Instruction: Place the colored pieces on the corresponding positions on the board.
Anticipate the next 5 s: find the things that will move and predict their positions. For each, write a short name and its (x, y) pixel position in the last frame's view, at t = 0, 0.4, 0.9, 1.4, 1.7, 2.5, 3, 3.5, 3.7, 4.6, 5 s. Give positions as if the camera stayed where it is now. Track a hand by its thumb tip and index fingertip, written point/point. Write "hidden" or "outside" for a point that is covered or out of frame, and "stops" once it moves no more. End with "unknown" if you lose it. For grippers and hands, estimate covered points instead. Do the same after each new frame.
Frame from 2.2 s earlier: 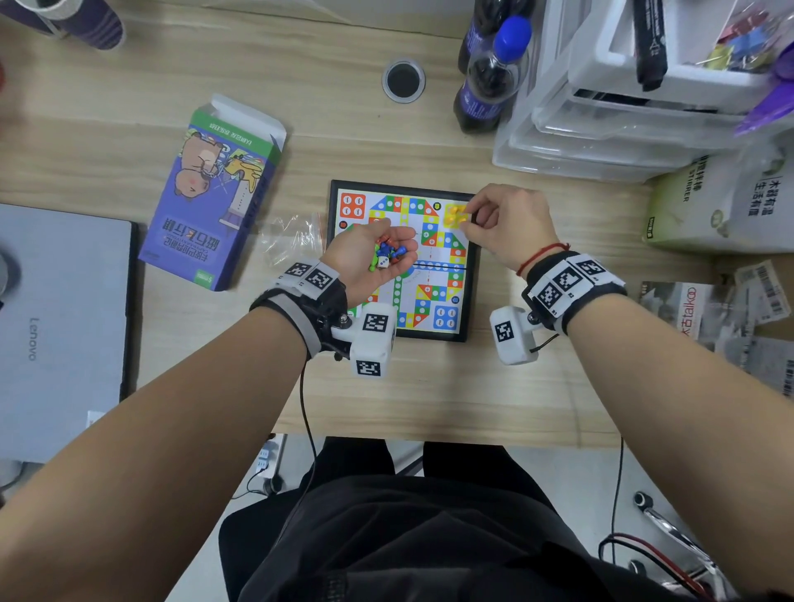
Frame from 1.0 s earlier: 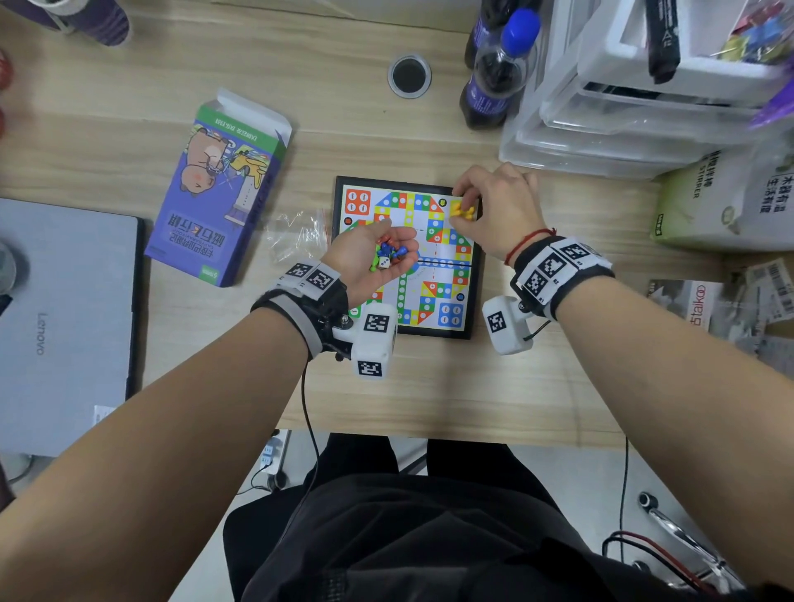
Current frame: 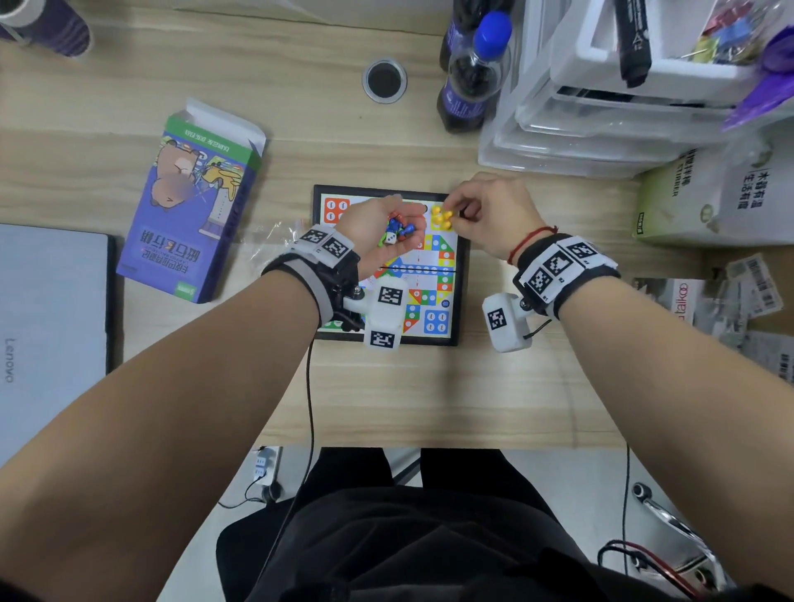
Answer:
handful of colored game pieces: (397, 230) (406, 227) (408, 230) (407, 234) (407, 234) (368, 283) (369, 326) (378, 337) (380, 334) (375, 325) (382, 329)
small white die: (391, 237) (400, 234) (400, 237) (401, 241) (399, 243) (368, 291) (367, 334) (377, 344) (377, 341) stops
left hand: (400, 199)/(422, 215) (409, 196)/(430, 212) (411, 199)/(430, 216) (422, 209)/(430, 219) (426, 213)/(430, 221) (369, 251)/(387, 265) (369, 295)/(398, 312) (382, 308)/(409, 326) (384, 305)/(410, 321) (388, 295)/(405, 296) (392, 297)/(412, 310)
right hand: (451, 221)/(444, 212) (451, 223)/(445, 207) (456, 220)/(455, 205) (442, 230)/(445, 228) (445, 226)/(448, 223) (388, 286)/(386, 276) (435, 314)/(431, 309) (441, 329)/(437, 312) (428, 324)/(427, 314) (391, 327)/(386, 319) (453, 304)/(452, 299)

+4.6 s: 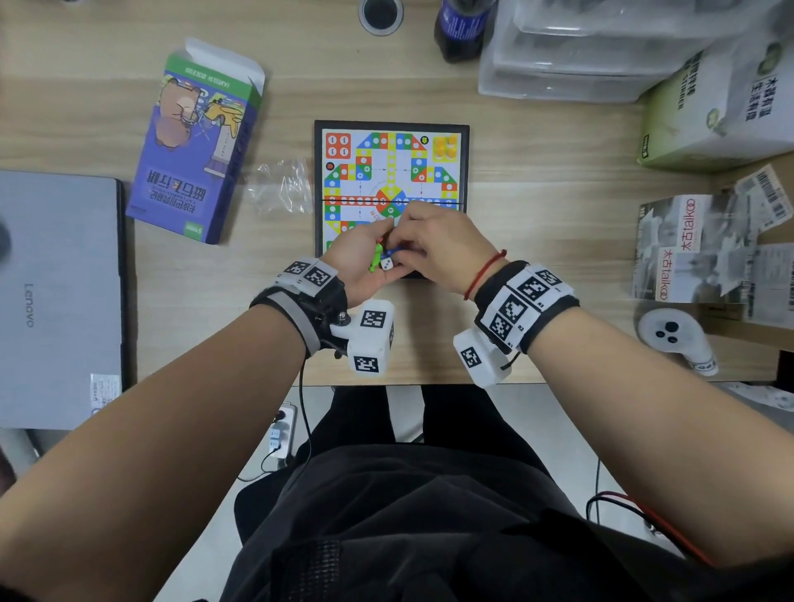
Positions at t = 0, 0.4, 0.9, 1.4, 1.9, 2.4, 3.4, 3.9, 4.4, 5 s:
blue game piece: hidden (453, 232) (448, 249) stops
blue game piece: hidden hidden hidden hidden (394, 245) (426, 216) (448, 259) stops
left hand: (392, 223)/(409, 227) (396, 225)/(416, 239) (394, 227)/(418, 240) (392, 222)/(420, 239) (396, 221)/(410, 225) (398, 220)/(417, 231) (397, 232)/(413, 243) (395, 231)/(412, 242) (398, 233)/(412, 241) (394, 242)/(409, 243)
right hand: (396, 253)/(391, 247) (457, 232)/(456, 228) (453, 256)/(452, 250) (456, 253)/(451, 239) (403, 246)/(392, 238) (432, 220)/(430, 214) (452, 267)/(458, 249) (441, 270)/(445, 249) (408, 255)/(406, 242) (398, 267)/(390, 255)

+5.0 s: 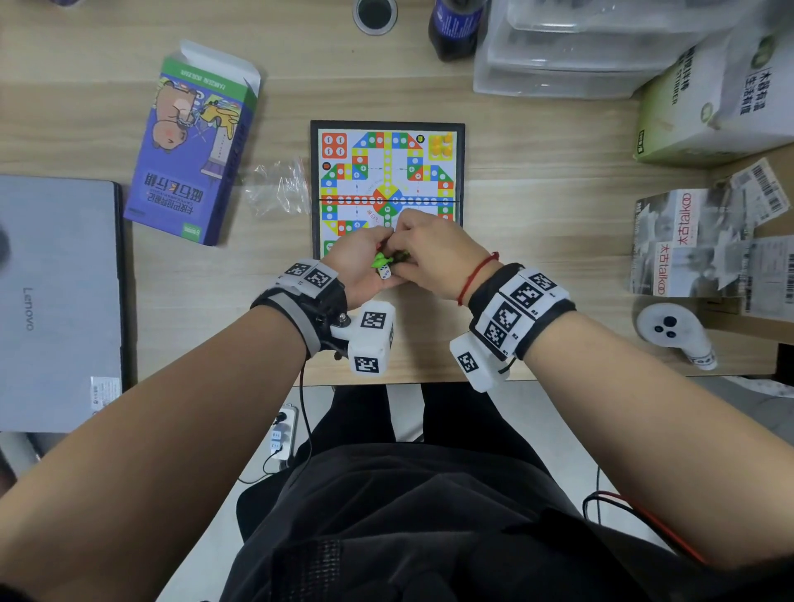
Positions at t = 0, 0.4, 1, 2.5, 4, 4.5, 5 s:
handful of colored game pieces: (382, 261) (381, 252) (381, 252) (381, 255) (290, 274) (299, 272) (294, 276)
blue game piece: (393, 251) (394, 245) (446, 240) (432, 257) hidden hidden hidden
small white die: (385, 272) (386, 259) (378, 261) (377, 264) (296, 286) (305, 280) (293, 286)
left hand: (391, 241)/(407, 242) (392, 237)/(407, 234) (384, 232)/(401, 243) (382, 234)/(404, 245) (291, 250)/(312, 259) (288, 235)/(315, 244) (291, 243)/(308, 264)
right hand: (395, 265)/(387, 253) (397, 246)/(397, 243) (438, 245)/(443, 238) (416, 262)/(428, 238) (341, 253)/(333, 229) (308, 259)/(304, 252) (319, 236)/(317, 234)

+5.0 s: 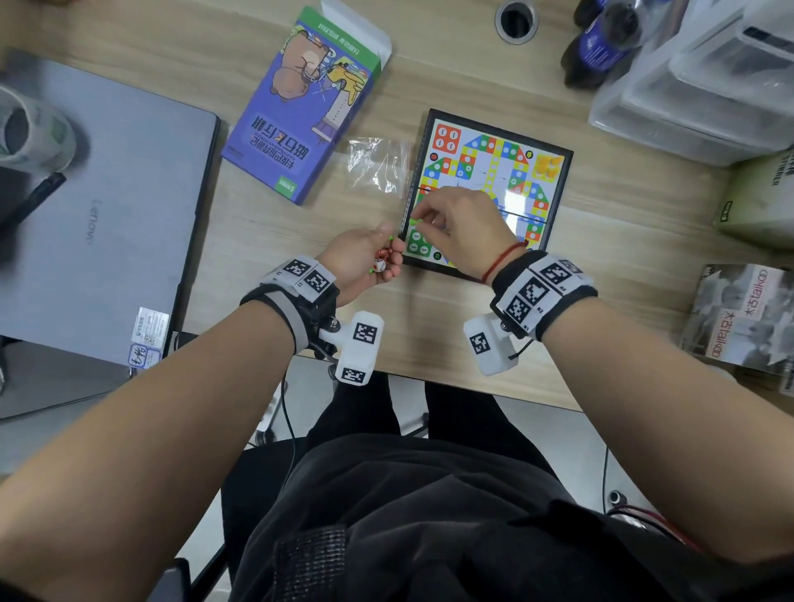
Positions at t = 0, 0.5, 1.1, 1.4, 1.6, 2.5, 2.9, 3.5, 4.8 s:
handful of colored game pieces: (383, 257) (377, 254) (384, 259) hidden hidden hidden hidden hidden (416, 261)
green game piece: (416, 223) (423, 234) (428, 238) stops
green game piece: hidden hidden hidden (399, 220) (395, 220) (404, 223) (403, 219) (443, 213) hidden
small white die: (380, 266) (373, 265) (385, 263) hidden hidden hidden hidden hidden (409, 271)
left hand: (388, 223)/(401, 248) (378, 222)/(396, 248) (399, 230)/(409, 246) (364, 221)/(364, 247) (362, 215)/(357, 248) (383, 203)/(380, 235) (379, 208)/(389, 238) (397, 204)/(415, 226) (415, 215)/(433, 254)
right hand: (421, 224)/(417, 221) (420, 235)/(414, 235) (397, 238)/(392, 225) (406, 215)/(405, 207) (393, 225)/(392, 213) (415, 207)/(419, 209) (406, 214)/(406, 211) (447, 214)/(441, 207) (427, 262)/(422, 245)

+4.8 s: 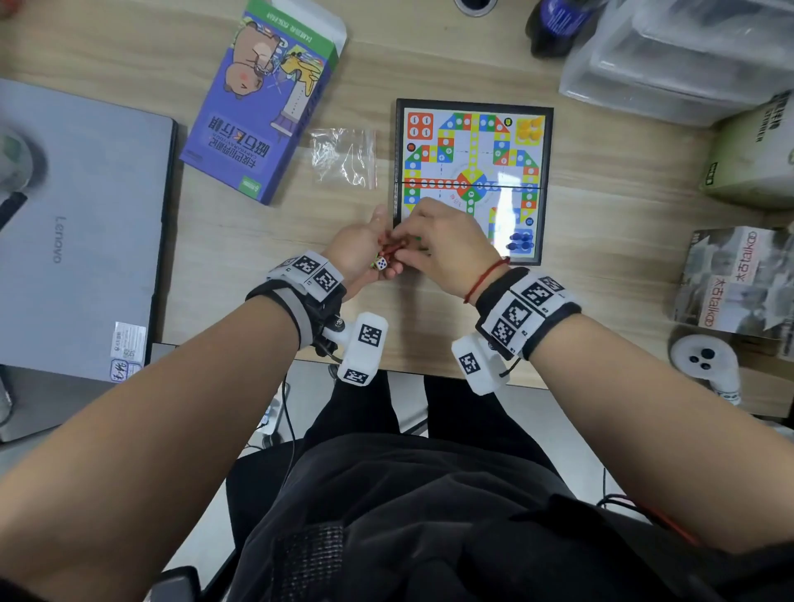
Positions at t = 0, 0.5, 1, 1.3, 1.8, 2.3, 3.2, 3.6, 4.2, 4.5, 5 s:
handful of colored game pieces: (388, 252) (382, 257) (385, 245) (378, 244) (364, 253) (366, 251) (397, 221) (401, 225) (417, 208) (406, 191) hidden
green game piece: hidden (381, 260) (383, 242) (384, 229) (423, 242) (423, 242) hidden hidden hidden (423, 244) (423, 244)
small white die: (382, 263) (384, 259) (375, 259) (370, 258) (361, 258) (362, 257) (412, 196) (475, 180) hidden hidden hidden
left hand: (384, 205)/(406, 244) (391, 217)/(408, 237) (383, 208)/(407, 216) (380, 206)/(402, 216) (362, 221)/(386, 239) (365, 219)/(387, 239) (397, 194)/(418, 209) (398, 194)/(421, 218) (411, 179)/(435, 198) (408, 171)/(424, 173) (392, 159)/(397, 154)
right hand: (400, 253)/(393, 236) (406, 242)/(405, 234) (381, 254)/(388, 242) (385, 234)/(386, 229) (410, 250)/(416, 243) (415, 248)/(420, 243) (410, 199)/(412, 194) (468, 184)/(469, 174) (437, 183)/(443, 159) (422, 189)/(417, 180) (433, 124)/(430, 119)

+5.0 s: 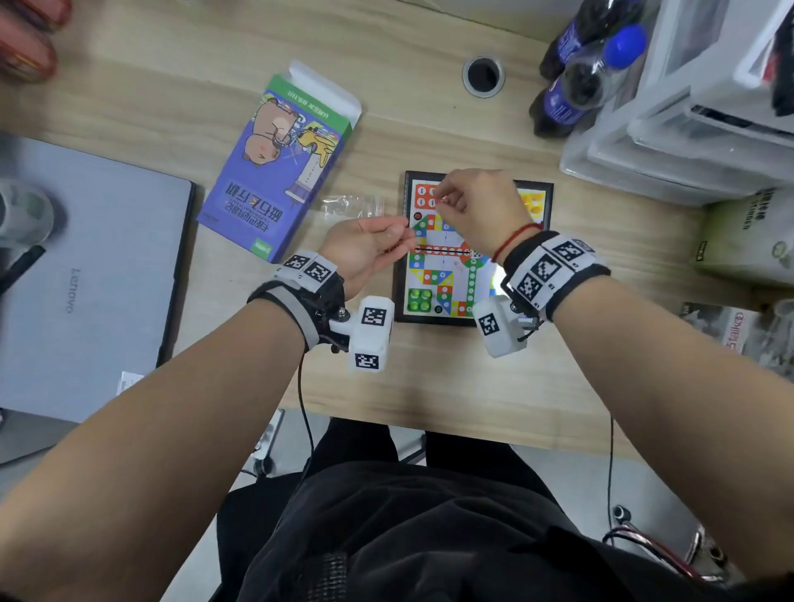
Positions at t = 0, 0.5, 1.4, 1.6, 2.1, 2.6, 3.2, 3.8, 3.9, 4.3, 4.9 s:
red game piece: hidden hidden hidden hidden hidden hidden (410, 200) (413, 198) (414, 198) (422, 202) (429, 199)
left hand: (399, 231)/(404, 224) (399, 215)/(404, 217) (394, 205)/(399, 196) (405, 197)/(402, 195) (414, 196)/(411, 188) (409, 190)/(410, 177) (415, 207)/(411, 197) (422, 203)/(408, 183) (422, 203)/(410, 187) (425, 207)/(419, 199) (427, 209)/(423, 196)
right hand: (439, 202)/(436, 196) (430, 200)/(429, 187) (440, 173)/(430, 168) (436, 178)/(434, 173) (446, 176)/(432, 170) (417, 186)/(403, 176) (422, 190)/(418, 186) (454, 194)/(449, 177) (451, 193)/(448, 178) (461, 193)/(455, 184) (445, 208)/(451, 199)

